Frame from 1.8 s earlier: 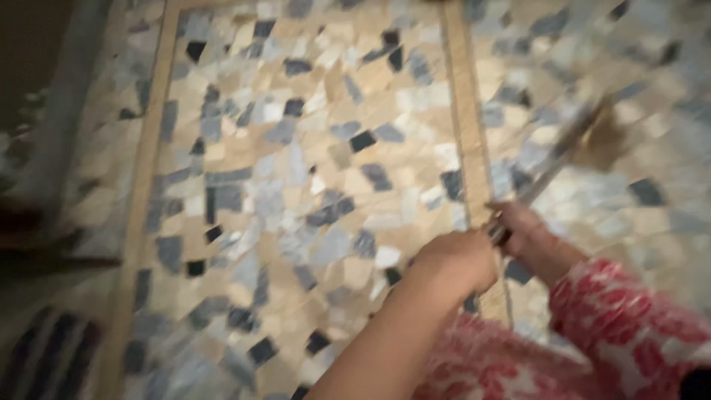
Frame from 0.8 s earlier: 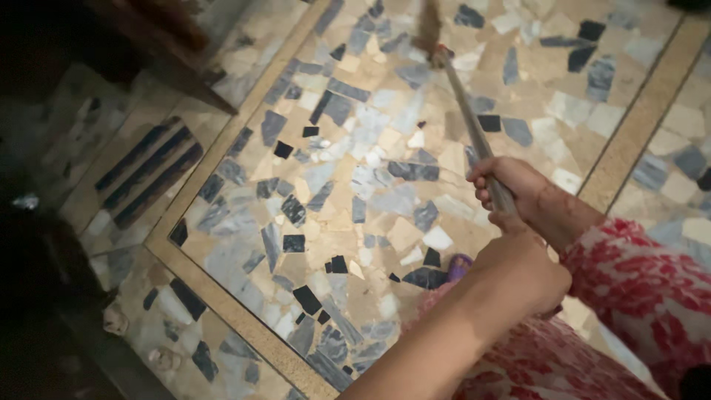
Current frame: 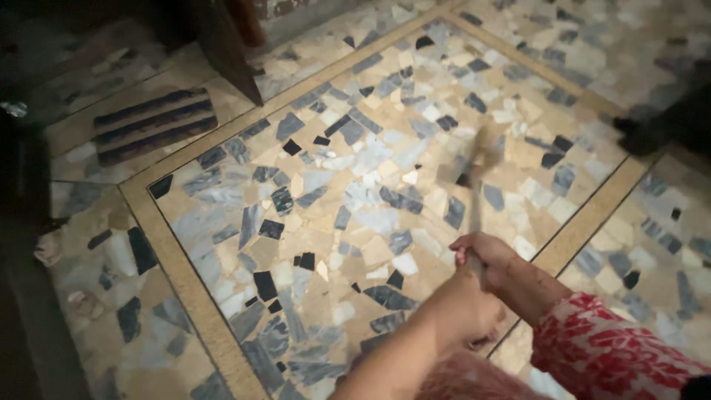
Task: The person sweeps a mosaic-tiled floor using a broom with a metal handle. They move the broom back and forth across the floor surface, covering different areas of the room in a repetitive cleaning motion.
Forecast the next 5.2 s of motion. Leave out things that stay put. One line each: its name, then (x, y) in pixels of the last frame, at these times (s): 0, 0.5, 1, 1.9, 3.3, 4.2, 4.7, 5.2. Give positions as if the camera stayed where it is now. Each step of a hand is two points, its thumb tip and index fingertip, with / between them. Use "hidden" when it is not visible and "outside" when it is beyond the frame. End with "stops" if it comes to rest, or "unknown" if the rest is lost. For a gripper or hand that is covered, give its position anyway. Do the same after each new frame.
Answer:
broom with metal handle: (475, 217) (496, 232) (554, 259) (631, 273) (461, 311) (461, 293) (456, 216) (409, 139)
left hand: (500, 309)/(496, 288) (564, 318)/(534, 283) (665, 369)/(617, 329) (556, 374)/(552, 328) outside (371, 393)/(368, 382) (395, 272)/(394, 271) (382, 191)/(378, 187)
right hand: (455, 244)/(460, 245) (494, 261)/(498, 279) (542, 304)/(552, 314) (533, 266)/(532, 271) (421, 307)/(428, 311) (425, 283)/(430, 288) (428, 228)/(429, 231) (394, 171)/(397, 170)

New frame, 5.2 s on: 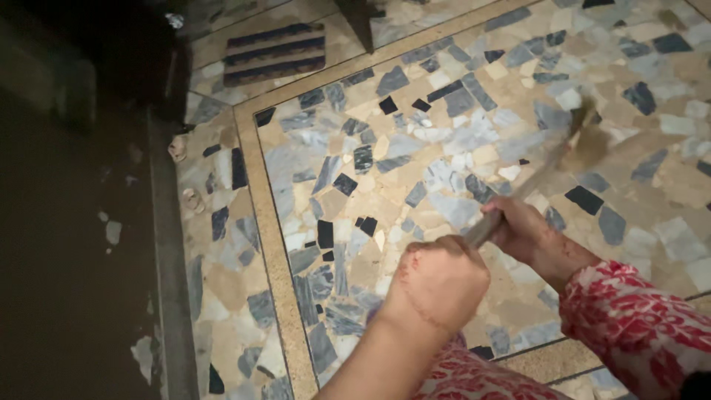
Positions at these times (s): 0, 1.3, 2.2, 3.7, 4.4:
broom with metal handle: (526, 189) (519, 21) outside outside outside
left hand: (455, 272)/(452, 263) (436, 34)/(441, 19) outside outside outside
right hand: (489, 205)/(494, 206) (500, 69)/(500, 72) (674, 87)/(674, 90) outside outside

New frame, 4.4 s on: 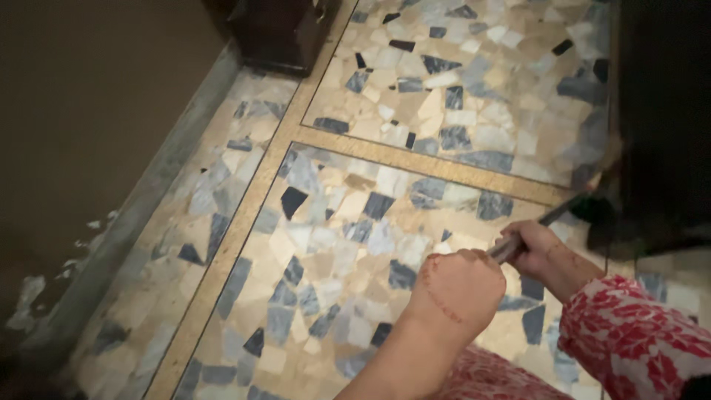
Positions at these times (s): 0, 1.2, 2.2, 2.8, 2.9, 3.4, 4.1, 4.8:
broom with metal handle: (549, 217) (392, 158) (343, 288) (293, 332) (298, 357) (342, 219) (365, 358) outside
left hand: (478, 282)/(476, 275) (526, 211)/(504, 229) outside outside outside (427, 351)/(399, 348) outside outside
right hand: (507, 224)/(512, 226) (393, 176)/(399, 174) (325, 296)/(330, 297) (305, 340)/(309, 341) (311, 359)/(318, 360) (374, 262)/(335, 257) (378, 343)/(364, 348) outside

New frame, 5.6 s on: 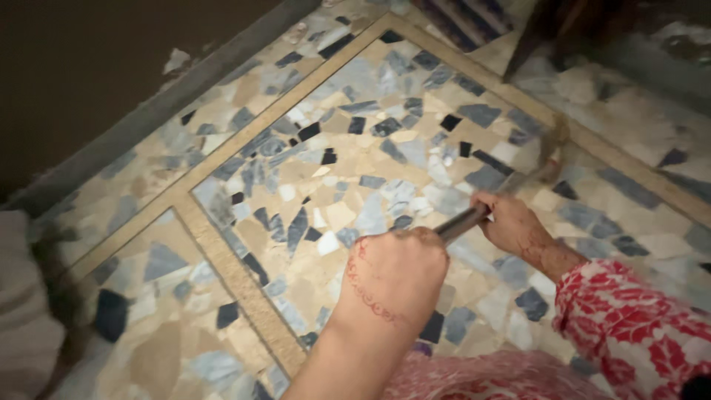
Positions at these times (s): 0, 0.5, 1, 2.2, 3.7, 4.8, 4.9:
broom with metal handle: (498, 196) (625, 242) (605, 144) (346, 3) outside outside outside
left hand: (416, 264)/(415, 260) (494, 238)/(495, 233) (536, 169)/(533, 168) (244, 21)/(241, 21) outside outside outside
right hand: (478, 218)/(473, 205) (570, 257)/(568, 243) (569, 181)/(561, 173) (348, 58)/(345, 50) outside outside outside

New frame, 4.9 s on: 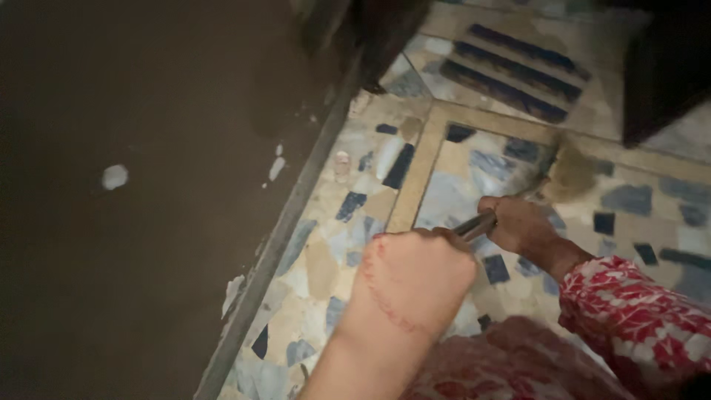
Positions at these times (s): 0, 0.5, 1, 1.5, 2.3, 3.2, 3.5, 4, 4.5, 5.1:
broom with metal handle: (509, 204) (524, 203) (493, 244) outside outside outside outside outside outside outside
left hand: (437, 277)/(440, 275) (400, 242)/(396, 245) (373, 282)/(372, 290) outside outside outside outside outside outside outside/(207, 398)
right hand: (487, 229)/(485, 220) (488, 220)/(486, 212) (459, 254)/(461, 246) (535, 389)/(534, 375) outside outside outside outside outside (393, 392)/outside

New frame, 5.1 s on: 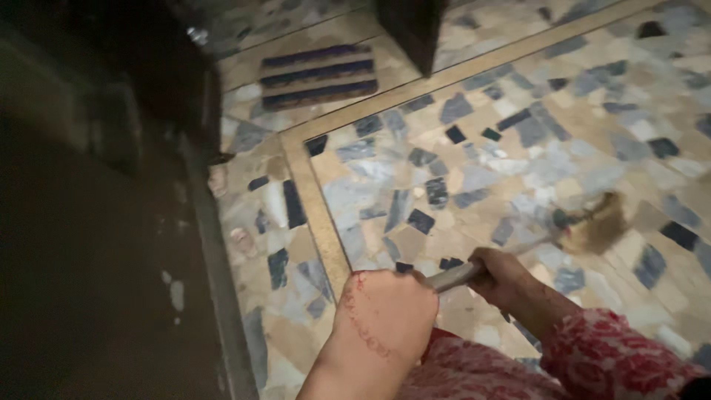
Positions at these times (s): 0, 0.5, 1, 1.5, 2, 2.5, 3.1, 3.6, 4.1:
broom with metal handle: (513, 251) (458, 107) (462, 100) (352, 56) (304, 7) (315, 52) (392, 176) (483, 188) (521, 140)
left hand: (409, 314)/(406, 313) (407, 167)/(397, 150) (354, 116)/(340, 108) (260, 68)/(258, 63) (225, 20)/(224, 18) (210, 46)/(204, 44) (287, 111)/(295, 119) (393, 179)/(391, 183) (442, 179)/(452, 168)
right hand: (474, 253)/(478, 261) (437, 139)/(438, 144) (436, 133)/(435, 137) (352, 95)/(354, 99) (313, 46)/(317, 48) (326, 88)/(324, 93) (407, 203)/(403, 206) (465, 209)/(466, 217) (503, 163)/(497, 170)

